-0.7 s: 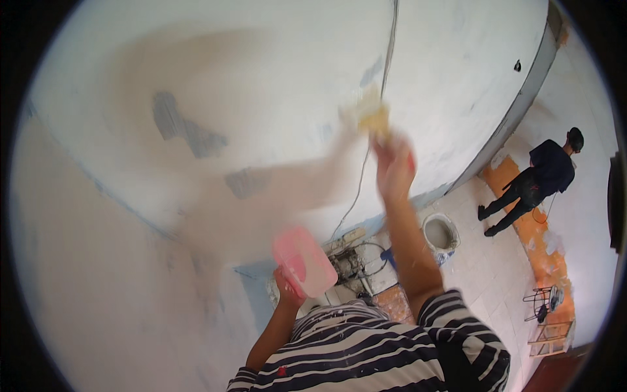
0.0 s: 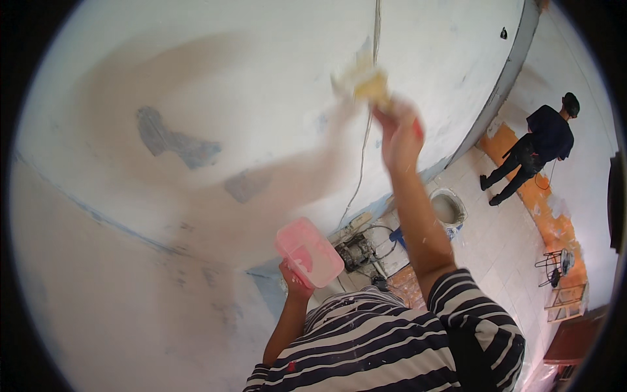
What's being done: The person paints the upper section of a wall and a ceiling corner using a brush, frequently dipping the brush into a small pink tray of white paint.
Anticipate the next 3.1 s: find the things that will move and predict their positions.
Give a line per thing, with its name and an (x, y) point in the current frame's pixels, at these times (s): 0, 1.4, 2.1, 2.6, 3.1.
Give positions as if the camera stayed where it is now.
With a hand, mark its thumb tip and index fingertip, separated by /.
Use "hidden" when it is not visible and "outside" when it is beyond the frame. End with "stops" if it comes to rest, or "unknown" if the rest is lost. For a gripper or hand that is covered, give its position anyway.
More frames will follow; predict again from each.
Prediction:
yellow paintbrush: (371, 89) (391, 119) (394, 138) (394, 161) (424, 93)
small pink paint tray: (309, 253) (345, 256) (343, 249) stops
left hand: (284, 257)/(299, 244) (326, 262)/(336, 247) (326, 256)/(336, 242) stops
right hand: (404, 110)/(391, 105) (413, 131)/(408, 129) (412, 147)/(408, 146) (410, 168)/(408, 166) (449, 115)/(443, 113)

